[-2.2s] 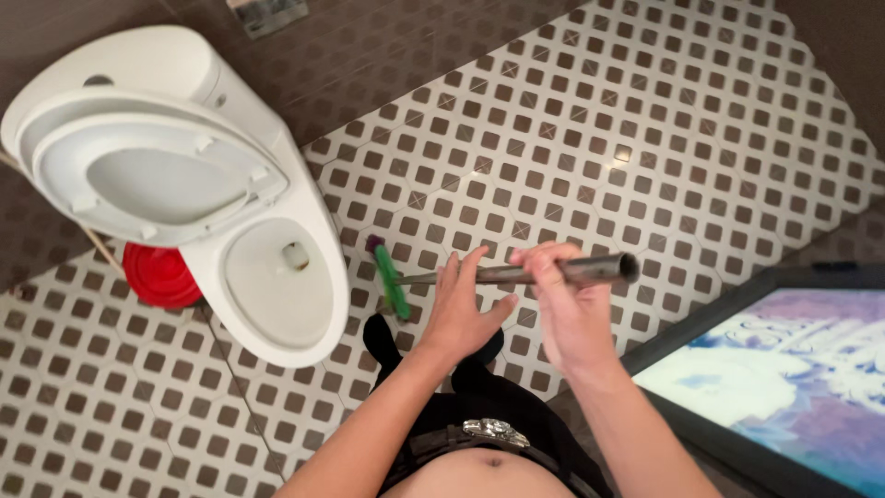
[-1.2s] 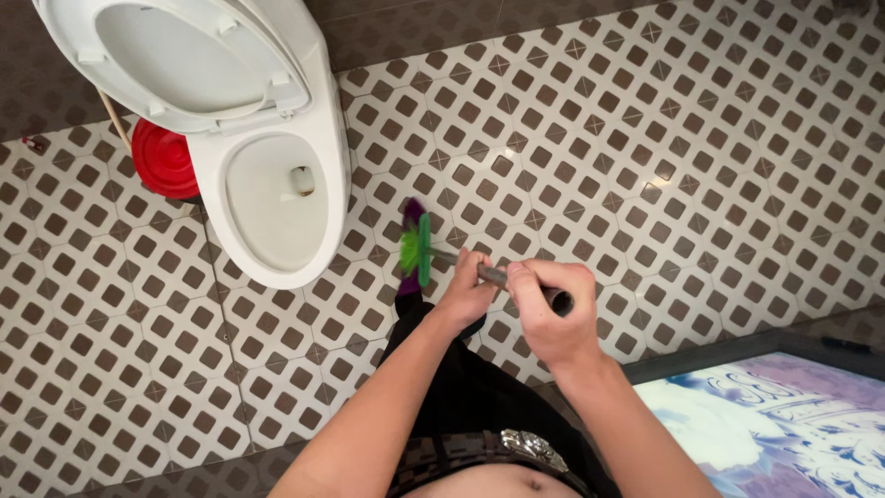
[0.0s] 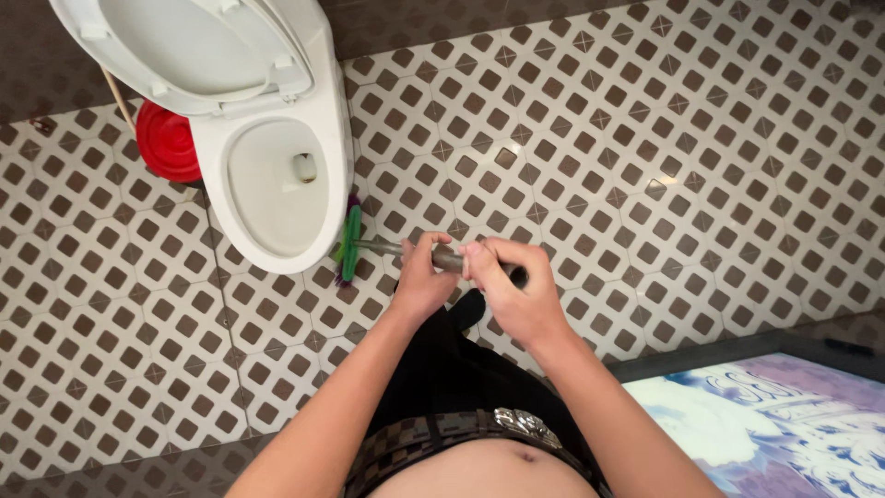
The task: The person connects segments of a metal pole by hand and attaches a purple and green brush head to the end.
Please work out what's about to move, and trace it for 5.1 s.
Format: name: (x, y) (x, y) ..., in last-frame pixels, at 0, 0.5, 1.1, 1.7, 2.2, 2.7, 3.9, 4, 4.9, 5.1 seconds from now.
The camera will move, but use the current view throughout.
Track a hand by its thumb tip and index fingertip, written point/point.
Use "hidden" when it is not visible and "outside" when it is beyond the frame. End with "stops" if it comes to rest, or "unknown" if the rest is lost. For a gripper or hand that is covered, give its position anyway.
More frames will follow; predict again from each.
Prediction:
metal-handled broom with green and purple head: (397, 249) (482, 223) (493, 229) (395, 224) (464, 207) (509, 220) (482, 219) (501, 219) (391, 232) (378, 244)
left hand: (458, 269)/(448, 242) (517, 246)/(509, 244) (522, 273)/(516, 258) (455, 247)/(442, 238) (496, 239)/(490, 236) (509, 254)/(504, 251) (519, 249)/(511, 248) (518, 251)/(513, 252) (456, 261)/(445, 247) (437, 254)/(437, 248)
right hand: (472, 243)/(476, 281) (471, 255)/(483, 277) (460, 258)/(495, 298) (452, 244)/(461, 273) (453, 247)/(478, 271) (425, 284)/(462, 305) (484, 250)/(503, 271) (468, 265)/(486, 280) (456, 267)/(495, 292) (441, 250)/(468, 275)

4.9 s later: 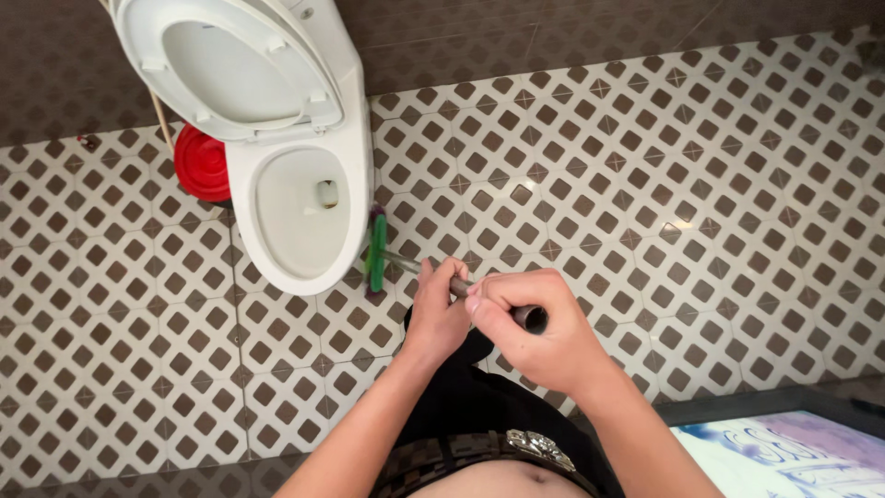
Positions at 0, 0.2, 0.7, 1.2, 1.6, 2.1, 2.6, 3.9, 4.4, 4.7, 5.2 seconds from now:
metal-handled broom with green and purple head: (413, 266) (399, 275) (463, 269) (558, 268) (560, 256) (492, 217) (445, 120) (530, 56) (487, 25) (448, 68) (517, 68)
left hand: (471, 295)/(461, 282) (453, 288)/(453, 282) (513, 295)/(507, 288) (546, 297)/(541, 297) (558, 301)/(561, 286) (533, 266)/(530, 230) (490, 164)/(483, 150) (564, 129)/(554, 114) (530, 112)/(516, 96) (481, 138)/(477, 124) (553, 133)/(549, 123)
right hand: (475, 303)/(511, 328) (460, 285)/(484, 311) (506, 283)/(523, 308) (470, 329)/(491, 341) (538, 316)/(568, 337) (564, 253)/(603, 283) (521, 99)/(554, 122) (565, 34)/(580, 46) (537, 9)/(574, 23) (521, 33)/(542, 47) (573, 41)/(589, 55)

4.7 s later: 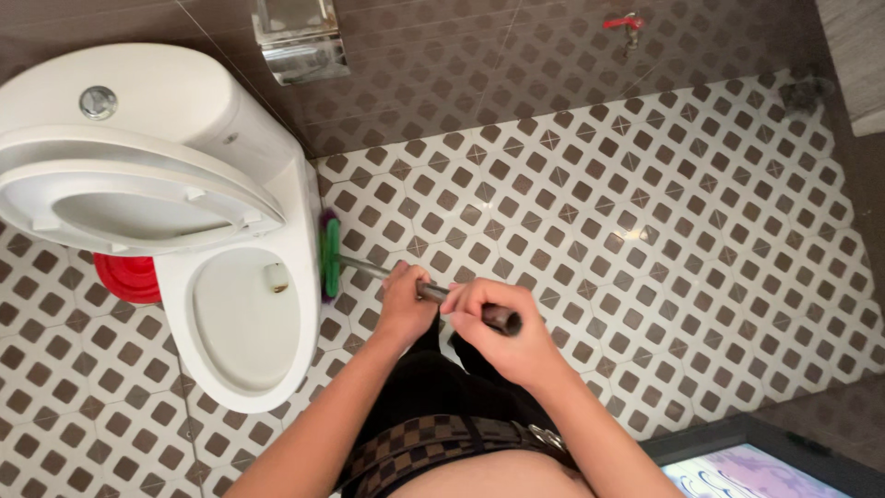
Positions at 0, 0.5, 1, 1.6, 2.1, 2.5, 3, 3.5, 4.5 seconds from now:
metal-handled broom with green and purple head: (384, 274) (459, 258) (491, 249) (382, 271) (443, 269) (503, 264) (481, 260) (381, 280) (508, 256)
left hand: (429, 300)/(423, 289) (502, 291)/(497, 283) (526, 301)/(519, 281) (428, 298)/(425, 287) (494, 305)/(493, 294) (533, 309)/(537, 295) (521, 300)/(527, 288) (434, 302)/(430, 293) (543, 303)/(543, 292)
right hand: (456, 316)/(480, 328) (513, 295)/(531, 315) (511, 305)/(531, 325) (458, 299)/(463, 322) (532, 299)/(520, 311) (558, 305)/(552, 326) (569, 298)/(557, 334) (476, 285)/(468, 314) (544, 296)/(542, 314)

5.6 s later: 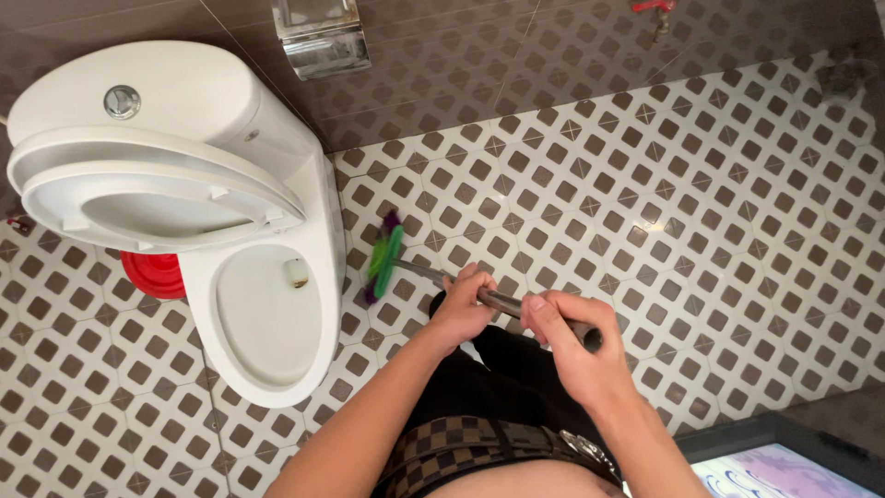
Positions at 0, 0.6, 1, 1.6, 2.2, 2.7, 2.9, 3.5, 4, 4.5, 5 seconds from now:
metal-handled broom with green and purple head: (438, 275) (541, 262) (500, 266) (422, 266) (521, 259) (486, 256) (450, 253) (410, 197) (460, 143) (525, 79) (445, 79)
left hand: (494, 306)/(491, 300) (559, 311)/(558, 297) (533, 312)/(532, 296) (459, 300)/(456, 293) (519, 309)/(513, 297) (521, 307)/(514, 288) (499, 291)/(496, 278) (457, 234)/(453, 220) (498, 184)/(494, 173) (546, 143)/(541, 136) (483, 145)/(481, 123)
right hand: (534, 300)/(531, 329) (536, 305)/(552, 323) (545, 324)/(554, 354) (475, 321)/(491, 338) (472, 350)/(491, 359) (494, 334)/(518, 356) (521, 317)/(535, 345) (494, 198)/(510, 222) (529, 116)/(533, 133) (545, 78)/(571, 88) (538, 63)/(565, 72)

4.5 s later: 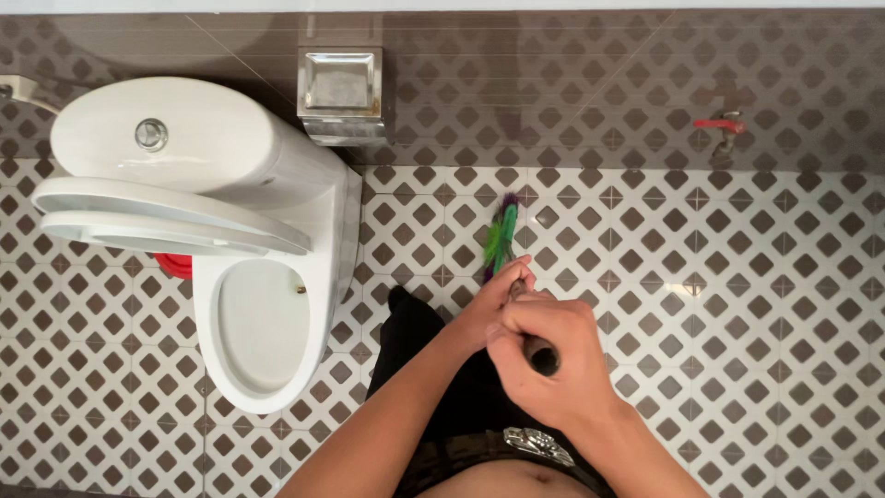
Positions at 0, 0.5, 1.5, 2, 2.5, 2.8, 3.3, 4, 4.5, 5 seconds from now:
metal-handled broom with green and purple head: (510, 257) (418, 259) (480, 262) (494, 266) (391, 253) (399, 248) (452, 248) (481, 246) (395, 245) (419, 246)
left hand: (532, 297)/(531, 283) (462, 292)/(462, 275) (523, 297)/(518, 269) (538, 310)/(531, 296) (440, 274)/(440, 263) (446, 274)/(444, 264) (512, 274)/(506, 265) (528, 290)/(527, 278) (446, 278)/(439, 269) (468, 281)/(458, 272)
right hand: (497, 327)/(519, 348) (476, 344)/(502, 360) (487, 341)/(515, 348) (520, 360)/(566, 374) (455, 314)/(491, 323) (450, 300)/(476, 304) (526, 293)/(556, 302) (537, 346)/(589, 342) (454, 325)/(491, 323) (458, 314)/(489, 318)

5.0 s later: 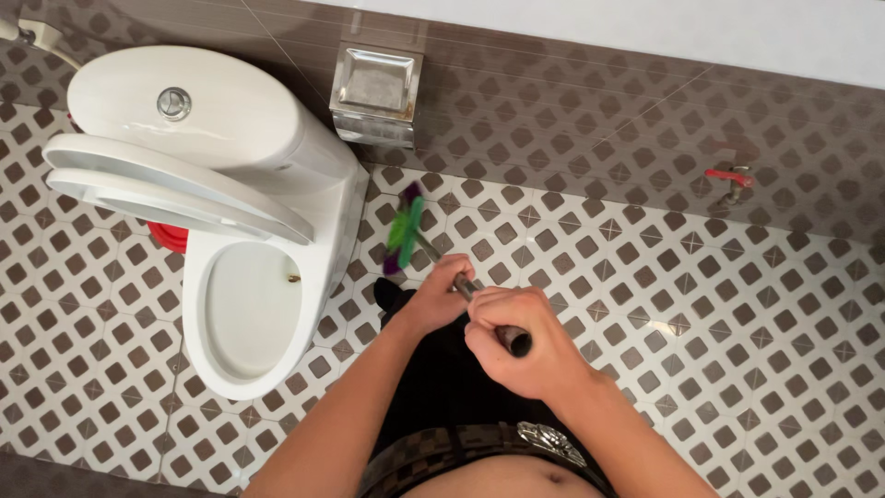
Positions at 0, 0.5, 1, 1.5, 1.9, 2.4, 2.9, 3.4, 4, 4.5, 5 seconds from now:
metal-handled broom with green and purple head: (434, 256) (532, 276) (491, 269) (400, 254) (428, 261) (499, 266) (535, 284) (442, 243) (426, 223) (501, 241) (533, 252)
left hand: (473, 295)/(464, 285) (532, 319)/(535, 307) (522, 320)/(510, 306) (442, 294)/(433, 280) (468, 295)/(463, 284) (516, 312)/(509, 300) (529, 320)/(525, 318) (481, 286)/(474, 269) (465, 248)/(465, 234) (541, 278)/(552, 262) (564, 297)/(579, 280)
right hand: (474, 331)/(505, 339) (487, 360)/(514, 372) (486, 368)/(533, 382) (447, 343)/(489, 355) (479, 329)/(506, 340) (488, 350)/(519, 363) (473, 373)/(505, 383) (473, 345)/(517, 355) (487, 244)/(496, 269) (606, 267)/(584, 313) (677, 311)/(654, 353)

